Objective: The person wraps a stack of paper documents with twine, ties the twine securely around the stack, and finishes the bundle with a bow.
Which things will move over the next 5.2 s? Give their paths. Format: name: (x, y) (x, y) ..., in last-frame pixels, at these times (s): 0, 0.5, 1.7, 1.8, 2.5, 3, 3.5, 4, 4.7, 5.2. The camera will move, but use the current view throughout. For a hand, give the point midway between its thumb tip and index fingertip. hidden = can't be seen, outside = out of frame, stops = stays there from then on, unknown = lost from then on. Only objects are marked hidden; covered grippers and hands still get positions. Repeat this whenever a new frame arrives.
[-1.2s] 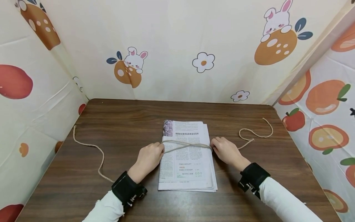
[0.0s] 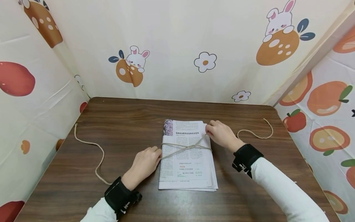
stack of printed papers: (187, 155) (187, 155) (185, 154) (184, 154) (184, 149) (184, 147) (185, 147) (185, 147) (189, 147) (189, 148)
left hand: (159, 159) (164, 168) (167, 173) (164, 169) (160, 154) (160, 149) (158, 151) (157, 152) (161, 146) (160, 143)
right hand: (208, 133) (203, 128) (204, 134) (206, 135) (213, 140) (215, 145) (211, 140) (208, 138) (215, 145) (216, 144)

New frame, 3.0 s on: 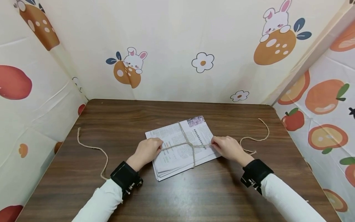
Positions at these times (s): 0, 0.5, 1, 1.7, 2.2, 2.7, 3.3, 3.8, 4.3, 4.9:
left hand: (159, 151) (157, 153) (156, 153) (160, 147) (159, 144) (158, 144) (159, 144) (158, 144) (157, 142) (155, 141)
right hand: (214, 146) (209, 140) (207, 138) (214, 146) (215, 144) (214, 143) (216, 144) (218, 145) (221, 144) (220, 141)

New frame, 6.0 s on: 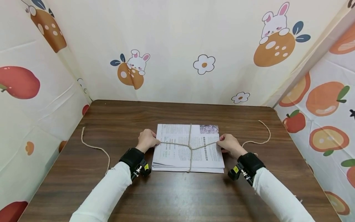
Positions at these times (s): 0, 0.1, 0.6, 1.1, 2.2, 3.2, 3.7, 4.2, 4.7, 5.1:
stack of printed papers: (189, 148) (189, 147) (188, 143) (189, 129) (189, 152) stops
length of beige twine: (191, 147) (191, 147) (190, 145) (190, 132) (189, 152) stops
left hand: (157, 141) (157, 141) (157, 139) (155, 126) (154, 154) (143, 154) (120, 160) (109, 163) (109, 151) (122, 132)
right hand: (219, 144) (219, 143) (221, 136) (224, 122) (223, 154) (234, 164) (234, 164) (231, 158) (227, 152) (222, 149)

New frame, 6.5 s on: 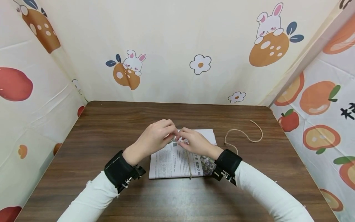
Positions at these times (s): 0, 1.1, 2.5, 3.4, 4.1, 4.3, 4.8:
left hand: (174, 135) (173, 138) (153, 150) (154, 149) (152, 148) stops
right hand: (177, 142) (199, 131) (226, 149) (231, 150) (264, 140) (264, 139) (269, 145)

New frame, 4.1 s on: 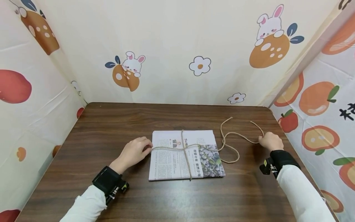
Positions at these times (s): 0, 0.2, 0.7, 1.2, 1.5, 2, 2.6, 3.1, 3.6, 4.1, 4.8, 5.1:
left hand: (151, 150) (150, 150) (149, 151) (149, 151) (149, 151) (150, 151) (152, 146) (167, 130) (172, 134) (171, 131) (168, 135) (170, 139)
right hand: (264, 142) (264, 141) (269, 147) (276, 135) (277, 123) (261, 104) (216, 103) (191, 119) (183, 129) (186, 129) (191, 149) (192, 152)

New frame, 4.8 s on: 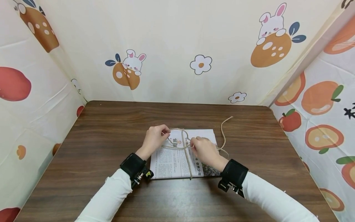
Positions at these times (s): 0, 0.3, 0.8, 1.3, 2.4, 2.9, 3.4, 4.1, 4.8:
left hand: (169, 134) (171, 138) (177, 143) (181, 146) (187, 155) (190, 158) (191, 157) (191, 155) (179, 153)
right hand: (192, 148) (192, 151) (191, 153) (189, 154) (194, 155) (194, 154) (208, 142) (221, 146) (229, 144)

